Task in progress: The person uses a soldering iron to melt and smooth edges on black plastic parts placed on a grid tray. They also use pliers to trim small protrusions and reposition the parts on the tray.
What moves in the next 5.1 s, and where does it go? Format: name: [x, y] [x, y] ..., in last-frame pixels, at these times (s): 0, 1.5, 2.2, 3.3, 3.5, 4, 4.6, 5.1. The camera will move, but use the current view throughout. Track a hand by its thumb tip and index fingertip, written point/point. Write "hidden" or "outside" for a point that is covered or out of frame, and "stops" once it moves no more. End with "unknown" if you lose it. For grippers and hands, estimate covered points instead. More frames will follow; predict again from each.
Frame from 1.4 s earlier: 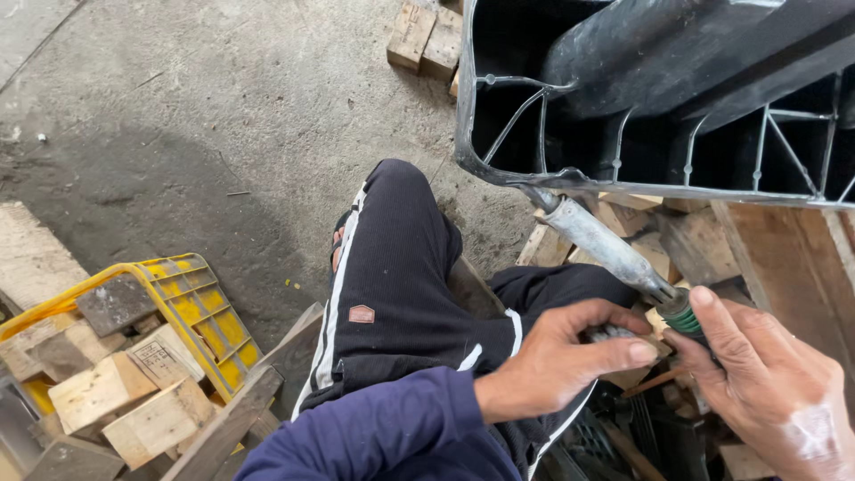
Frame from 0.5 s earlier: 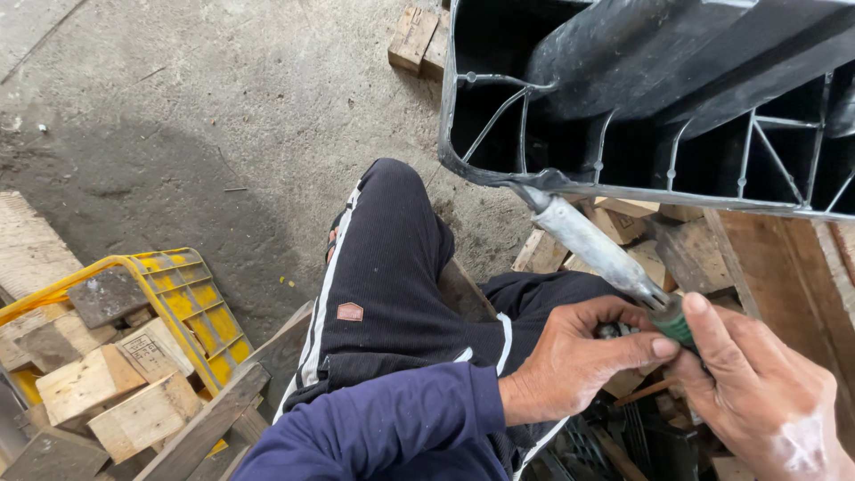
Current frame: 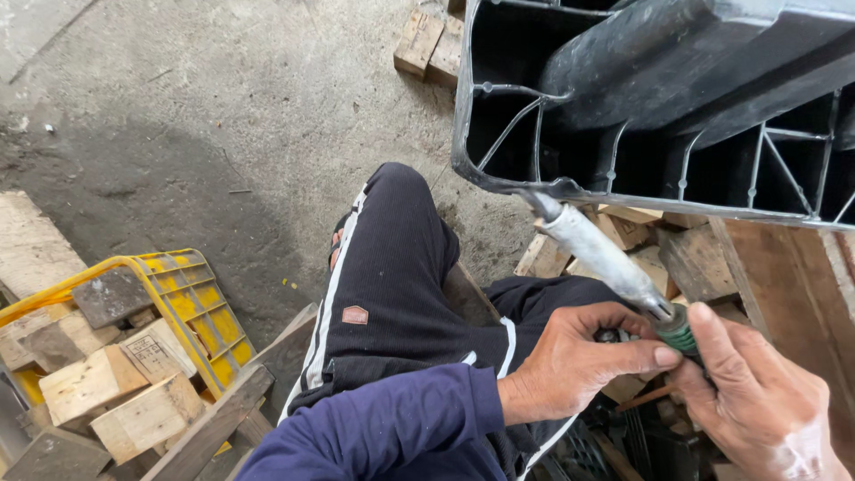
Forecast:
soldering iron with green handle: [651, 302] [628, 310] [603, 316] [649, 333] [657, 327] [656, 328] [793, 460] outside
small crumpled gray rag: [612, 334] [589, 338] [570, 339] [606, 286] [595, 155] [776, 167] outside outside
left hand: [655, 352]/[653, 347] [633, 362]/[628, 355] [611, 360]/[604, 352] [600, 280]/[609, 262] [581, 189]/[571, 142] [721, 186]/[760, 162] outside outside
right hand: [677, 355]/[694, 297] [641, 361]/[671, 314] [612, 366]/[643, 321] [663, 386]/[700, 347] [672, 391]/[699, 347] [699, 393]/[717, 345] outside outside

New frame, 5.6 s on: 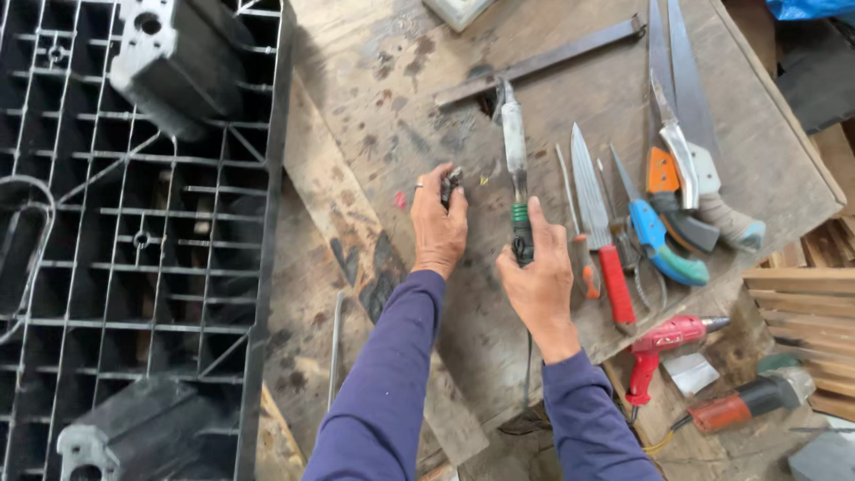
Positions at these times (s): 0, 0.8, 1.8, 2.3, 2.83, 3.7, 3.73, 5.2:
small crumpled gray rag: [452, 182] [431, 174] outside outside hidden hidden hidden hidden
yellow-handled needle-nose pliers: outside outside outside outside outside outside outside [637, 250]
long bent screwdriver with red handle: [334, 358] [334, 358] [334, 358] [334, 358] [334, 358] [411, 397] [416, 392] [682, 295]
left hand: [459, 188]/[449, 164] [450, 192]/[438, 170] outside [397, 216]/[382, 190] outside outside outside outside
right hand: [509, 250]/[539, 199] [437, 223]/[446, 189] [428, 195]/[429, 178] [422, 202]/[421, 181] [387, 270]/[377, 249] outside/[405, 439] outside/[418, 437] outside

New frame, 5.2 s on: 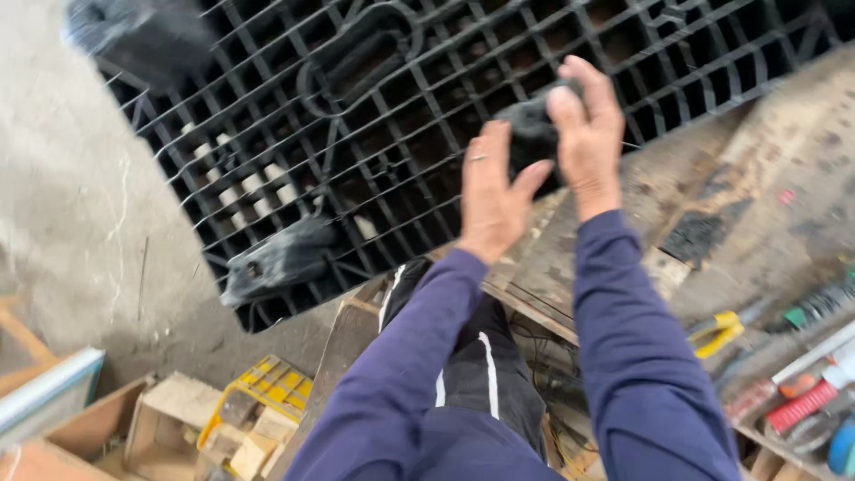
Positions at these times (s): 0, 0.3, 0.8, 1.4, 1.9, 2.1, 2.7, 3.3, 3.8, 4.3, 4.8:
black plastic grid pallet: [387, 87] [386, 100] [415, 128] [453, 137] [481, 155] [483, 162] [473, 142] [467, 290] [450, 330] stops
left hand: [549, 165]/[505, 120] [523, 108]/[504, 99] [426, 214]/[435, 218] [379, 213]/[376, 201] [620, 343]/[619, 288] [595, 343]/[591, 295] [504, 368]/[514, 315] [510, 405]/[500, 359] [470, 452]/[475, 448] [502, 445]/[506, 439] [584, 420]/[603, 418]
right hand: [561, 95]/[571, 62] [553, 69]/[548, 75] [468, 216]/[466, 211] [513, 260]/[513, 250] [823, 297]/[768, 280] [786, 323]/[755, 302] [643, 382]/[628, 366] [602, 478]/[619, 464] [532, 472]/[536, 467] [552, 436]/[574, 435] [610, 418]/[617, 419]

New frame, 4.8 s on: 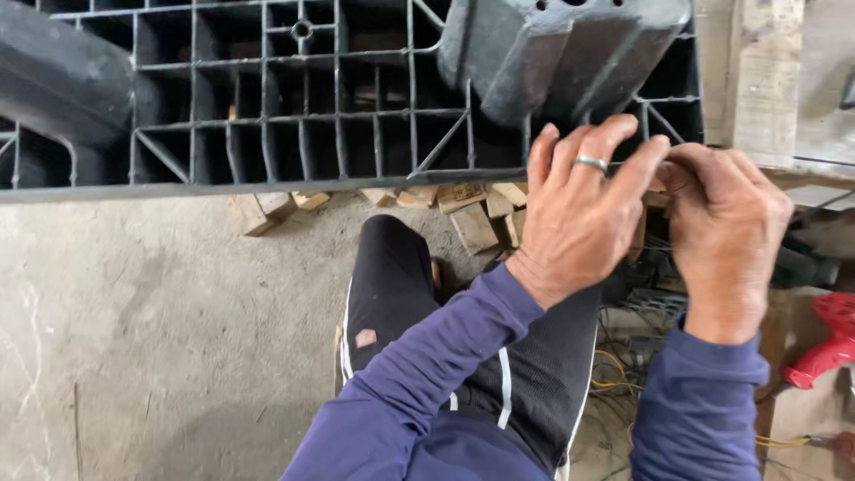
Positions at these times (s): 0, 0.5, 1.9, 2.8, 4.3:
yellow-handled needle-nose pliers: outside outside [707, 180] [711, 180] [707, 220]
left hand: [627, 194]/[647, 150] [805, 179]/[850, 138] [699, 151]/[709, 101] [697, 168]/[707, 127] [688, 196]/[705, 152]
right hand: [664, 165]/[673, 153] outside [808, 152]/[783, 132] [819, 141]/[793, 122] [854, 170]/outside

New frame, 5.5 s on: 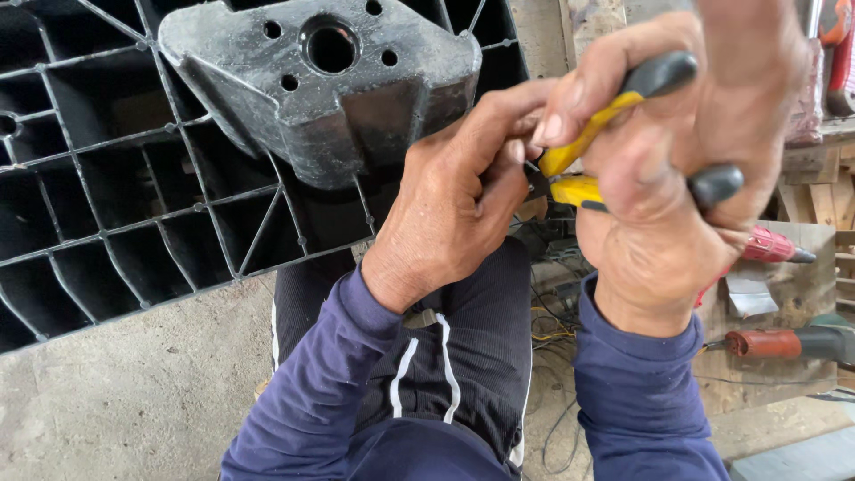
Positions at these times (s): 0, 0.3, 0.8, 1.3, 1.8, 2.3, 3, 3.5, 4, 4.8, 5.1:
soldering iron with green handle: outside outside outside outside outside outside outside outside [737, 58] [502, 282] [486, 267]
yellow-handled needle-nose pliers: [581, 167] [570, 158] [567, 186] [571, 216] [633, 160] [690, 181] outside outside stops
left hand: [517, 157]/[545, 95] [526, 162]/[542, 93] [506, 184]/[547, 139] [505, 181]/[546, 126] [495, 152]/[540, 107] [737, 196]/[760, 141] outside outside [580, 197]/[625, 157] [449, 178]/[439, 132] [450, 174]/[437, 132]
right hand: [637, 172]/[701, 16] [610, 163]/[616, 109] [608, 180]/[630, 162] [617, 238]/[667, 204] [772, 191]/[773, 164] [760, 186]/[783, 205] outside outside [670, 109]/[721, 67] [492, 347]/[496, 318] [483, 325]/[494, 301]

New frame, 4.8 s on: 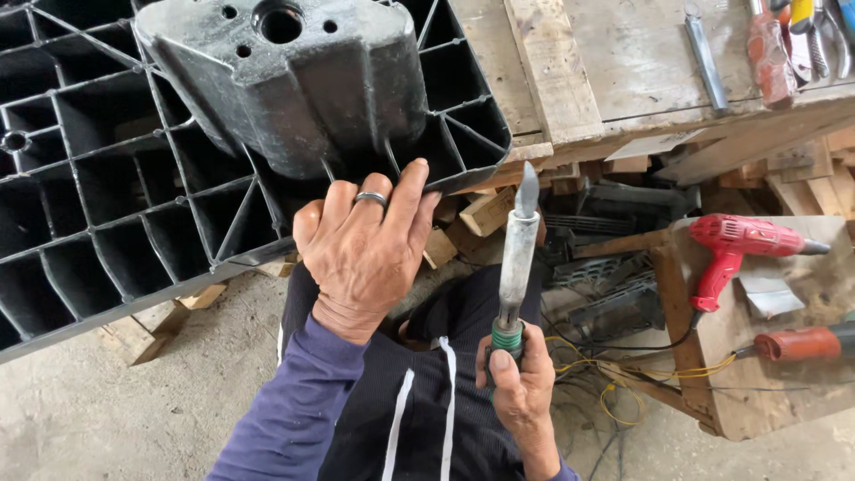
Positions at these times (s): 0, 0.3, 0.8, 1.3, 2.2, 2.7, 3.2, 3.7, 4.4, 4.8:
soldering iron with green handle: [510, 301] [495, 287] [500, 281] [495, 278] [488, 273] [566, 291] [503, 301] [476, 293] [498, 281] [543, 266]
left hand: [430, 193]/[415, 157] [430, 190]/[414, 157] [420, 194]/[396, 164] [351, 231]/[301, 205] [410, 271]/[405, 247] [464, 175]/[457, 161] [451, 182]/[465, 157] [440, 180]/[434, 152] [453, 166]/[427, 163] [447, 171]/[434, 168]
right hand: [499, 350]/[500, 325] [490, 333]/[498, 311] [493, 326]/[500, 307] [492, 324]/[495, 310] [489, 318]/[492, 310] [514, 353]/[540, 326] [464, 356]/[488, 321] [455, 343]/[488, 306] [484, 345]/[511, 301] [551, 342]/[566, 289]

